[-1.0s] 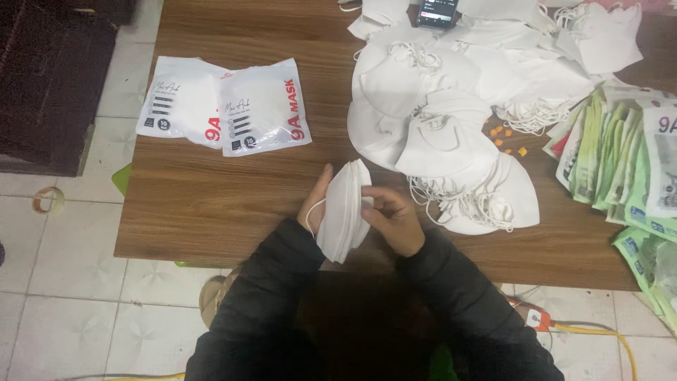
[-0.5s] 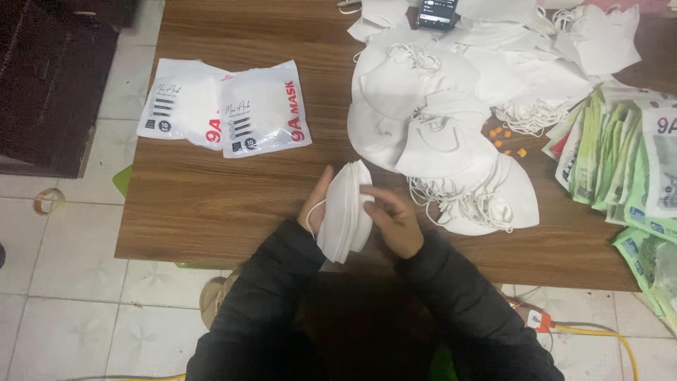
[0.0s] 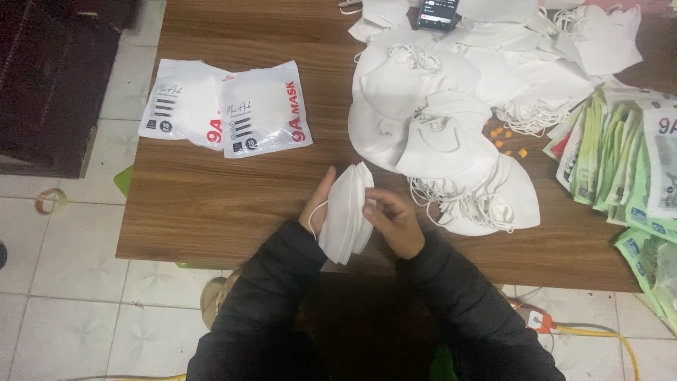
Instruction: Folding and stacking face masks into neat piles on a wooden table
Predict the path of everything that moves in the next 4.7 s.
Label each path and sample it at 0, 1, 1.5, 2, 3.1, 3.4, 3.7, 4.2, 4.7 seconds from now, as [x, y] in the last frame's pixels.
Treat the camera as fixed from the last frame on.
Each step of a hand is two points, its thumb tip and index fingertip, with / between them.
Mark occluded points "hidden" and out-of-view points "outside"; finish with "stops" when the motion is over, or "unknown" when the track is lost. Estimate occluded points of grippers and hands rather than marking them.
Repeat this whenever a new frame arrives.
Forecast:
right hand: [366, 209]/[364, 193] [377, 196]/[367, 198] [379, 195]/[368, 197] [376, 198]/[367, 194] [368, 202]/[371, 176] [377, 198]/[373, 174] [376, 198]/[374, 172] [367, 210]/[367, 188] [369, 209]/[367, 182]

